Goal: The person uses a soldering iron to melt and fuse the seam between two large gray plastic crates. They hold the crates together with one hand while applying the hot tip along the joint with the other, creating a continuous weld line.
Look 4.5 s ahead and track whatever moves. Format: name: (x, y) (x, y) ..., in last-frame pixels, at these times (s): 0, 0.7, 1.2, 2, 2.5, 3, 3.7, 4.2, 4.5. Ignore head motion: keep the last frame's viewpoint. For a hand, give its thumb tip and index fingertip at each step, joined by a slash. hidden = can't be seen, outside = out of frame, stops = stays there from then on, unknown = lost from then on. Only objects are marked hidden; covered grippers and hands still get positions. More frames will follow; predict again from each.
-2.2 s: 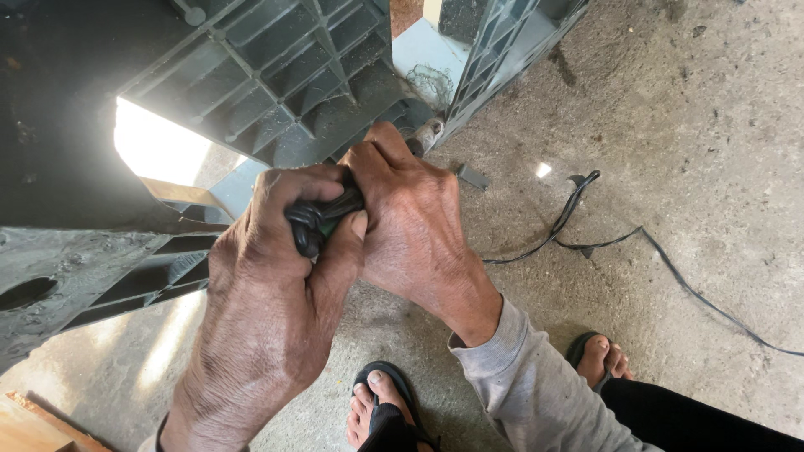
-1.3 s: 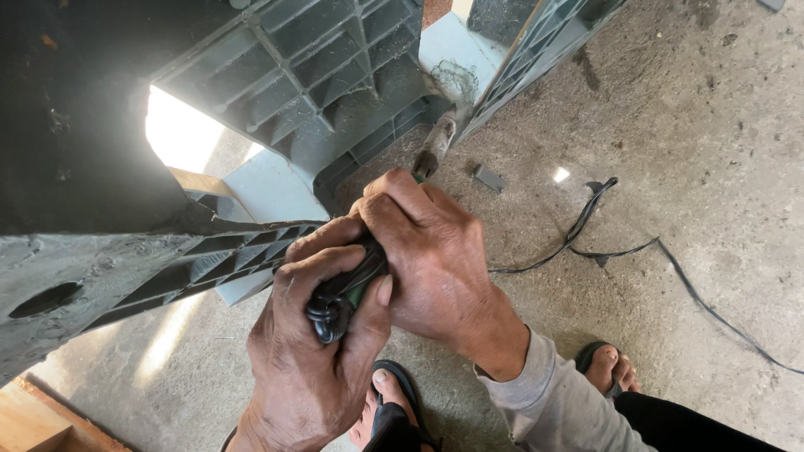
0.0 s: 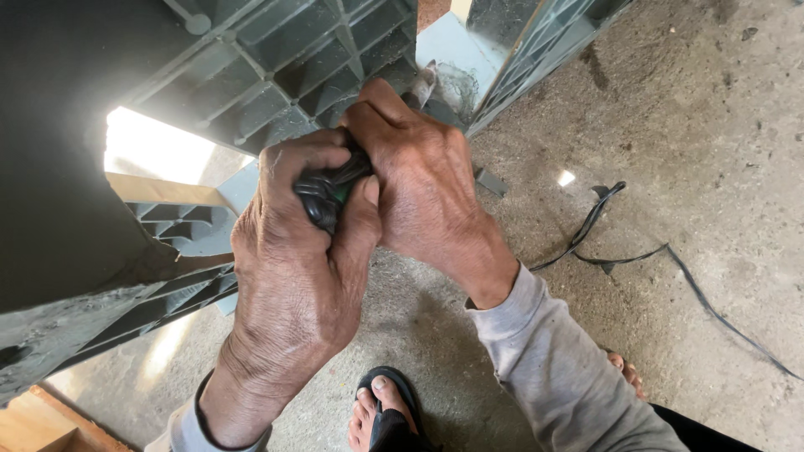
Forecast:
green-handled soldering iron with black cord: (358, 163) (355, 171) (351, 193) (427, 242) (471, 242) (469, 246) (425, 305) (444, 300) (485, 299)
left hand: (375, 184)/(337, 156) (365, 188)/(334, 168) (358, 220)/(326, 191) (373, 278)/(419, 282) (447, 273)/(502, 277) (457, 273)/(497, 289) (413, 322)/(479, 331) (457, 324)/(486, 332) (496, 347)/(483, 313)
right hand: (340, 161)/(349, 137) (338, 177)/(351, 145) (340, 190)/(354, 167) (407, 306)/(410, 282) (491, 308)/(473, 296) (495, 307)/(475, 299) (468, 368)/(448, 358) (497, 321)/(485, 272) (479, 313)/(484, 305)

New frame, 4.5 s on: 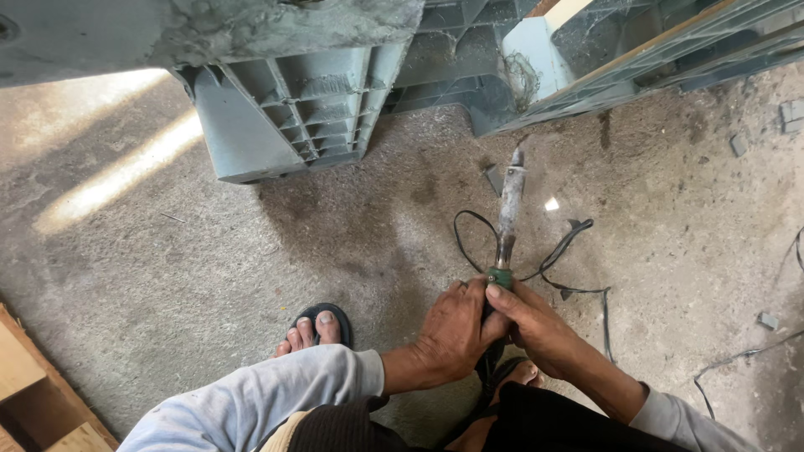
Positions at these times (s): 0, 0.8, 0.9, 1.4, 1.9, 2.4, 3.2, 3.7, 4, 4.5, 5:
green-handled soldering iron with black cord: (500, 277) (743, 278) (730, 279) (546, 270) (499, 227) (497, 221) (502, 218) (505, 219) (496, 221) (483, 223) (489, 216)
left hand: (512, 316)/(488, 290) (493, 157)/(476, 104) (496, 154)/(479, 92) (452, 191)/(467, 186) (485, 232)/(494, 244) (489, 227)/(490, 232) (495, 224)/(495, 228) (497, 222)/(498, 226) (529, 258)/(493, 228) (500, 271)/(490, 275) (512, 258)/(503, 254)
right hand: (497, 286)/(478, 287) (721, 286)/(737, 288) (705, 287)/(709, 292) (551, 278)/(527, 280) (495, 247)/(483, 252) (506, 231)/(494, 240) (513, 228)/(497, 233) (519, 228)/(501, 231) (537, 223)/(487, 239) (503, 227)/(469, 238) (587, 88)/(686, 15)

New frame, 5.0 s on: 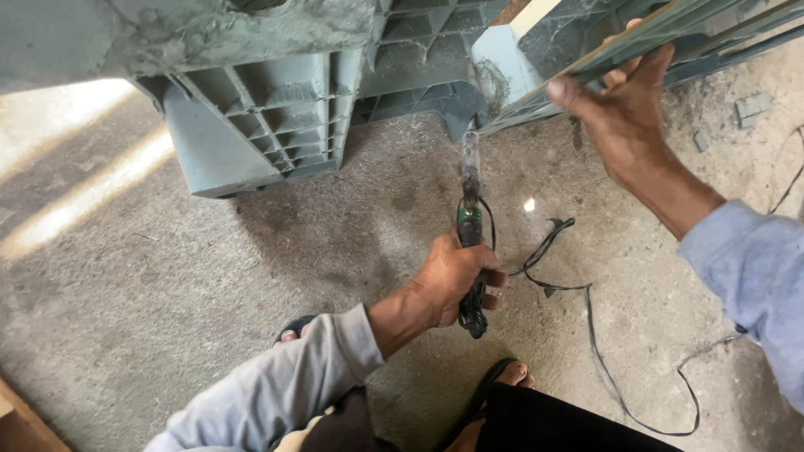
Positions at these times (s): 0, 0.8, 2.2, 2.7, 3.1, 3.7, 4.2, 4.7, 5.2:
green-handled soldering iron with black cord: (470, 218) (464, 214) (457, 216) (449, 208) (455, 192) (452, 189) (456, 191) stops
left hand: (494, 258)/(486, 254) (480, 245)/(477, 255) (469, 254)/(461, 245) (466, 244)/(464, 250) (472, 228)/(470, 239) (470, 223)/(469, 241) stops
right hand: (555, 92)/(638, 24) (550, 74)/(660, 29) (563, 76)/(653, 20) (563, 80)/(668, 30) (565, 79)/(672, 31) (566, 76)/(676, 32) (567, 75)/(673, 28) stops

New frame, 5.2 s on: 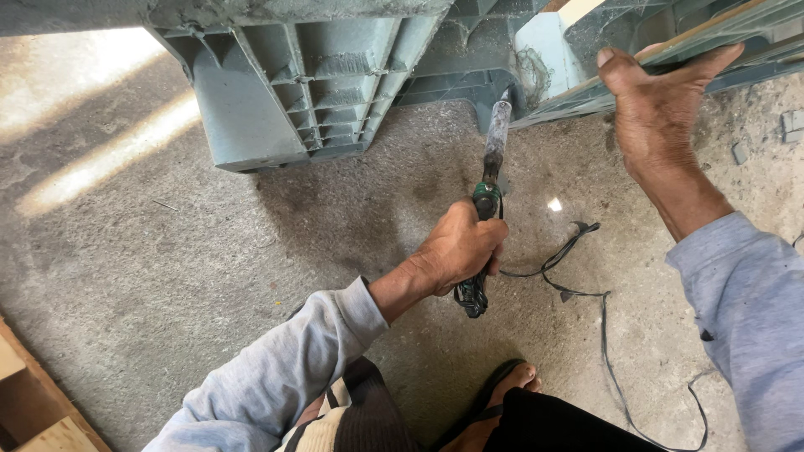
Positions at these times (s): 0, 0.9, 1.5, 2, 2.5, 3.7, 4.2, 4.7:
left hand: (499, 231)/(495, 249) (498, 230)/(496, 245) (494, 239)/(486, 246) (493, 238)/(487, 247) (495, 238)/(486, 246) (488, 243)/(480, 242) (485, 243)/(474, 238) (483, 243)/(468, 235)
right hand: (614, 85)/(739, 42) (614, 83)/(743, 40) (617, 86)/(727, 34) (619, 87)/(734, 38) (621, 91)/(742, 52) (623, 84)/(715, 32) (625, 88)/(720, 37) (625, 89)/(741, 39)

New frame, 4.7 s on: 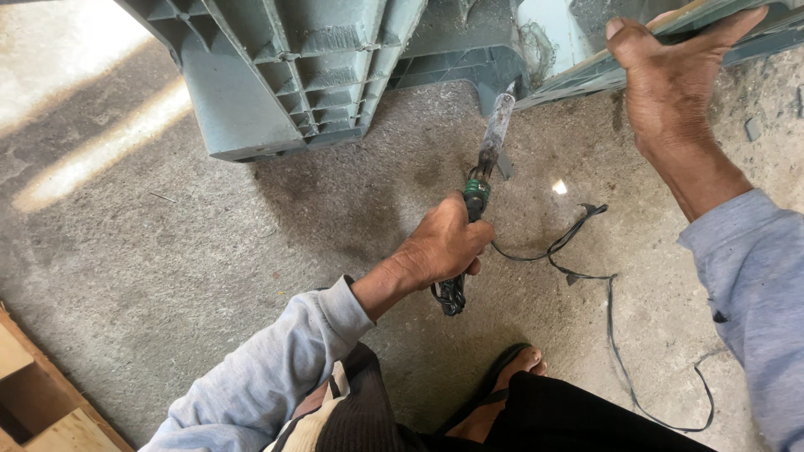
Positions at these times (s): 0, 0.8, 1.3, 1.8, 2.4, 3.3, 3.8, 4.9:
green-handled soldering iron with black cord: (476, 190) (473, 181) (480, 174) (469, 174) (451, 191) (456, 189) (461, 193) (456, 197)
left hand: (481, 230)/(467, 222) (486, 225)/(469, 217) (498, 222)/(489, 186) (483, 215)/(475, 211) (458, 238)/(454, 217) (463, 238)/(455, 207) (465, 237)/(457, 214) (457, 239)/(441, 211)
right hand: (629, 65)/(754, 4) (605, 66)/(716, 13) unknown

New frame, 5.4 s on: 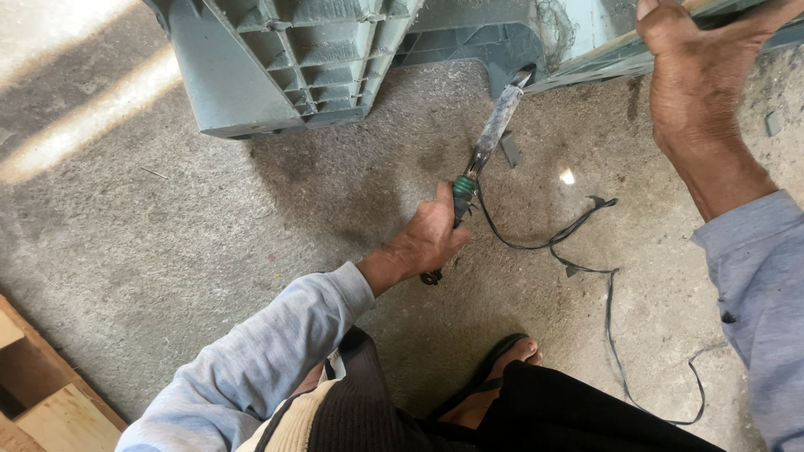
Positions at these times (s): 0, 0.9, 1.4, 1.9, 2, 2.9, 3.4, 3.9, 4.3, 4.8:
green-handled soldering iron with black cord: (465, 186) (468, 186) (464, 188) (437, 194) (443, 192) (463, 180) (472, 167) (474, 171) (478, 175) (478, 183)
left hand: (460, 230)/(448, 198) (463, 230)/(451, 198) (461, 229)/(452, 201) (453, 231)/(423, 203) (452, 231)/(433, 204) (480, 223)/(459, 220) (482, 207)/(476, 201) (484, 204)/(483, 208) (485, 207)/(479, 210) (484, 221)/(479, 220)
right hand: (659, 43)/outside (657, 41)/outside (660, 49)/(728, 6) (662, 46)/outside (663, 48)/outside (663, 47)/outside (659, 60)/(800, 18) (485, 221)/(483, 180) (528, 352)/(535, 358) (669, 233)/(670, 207)

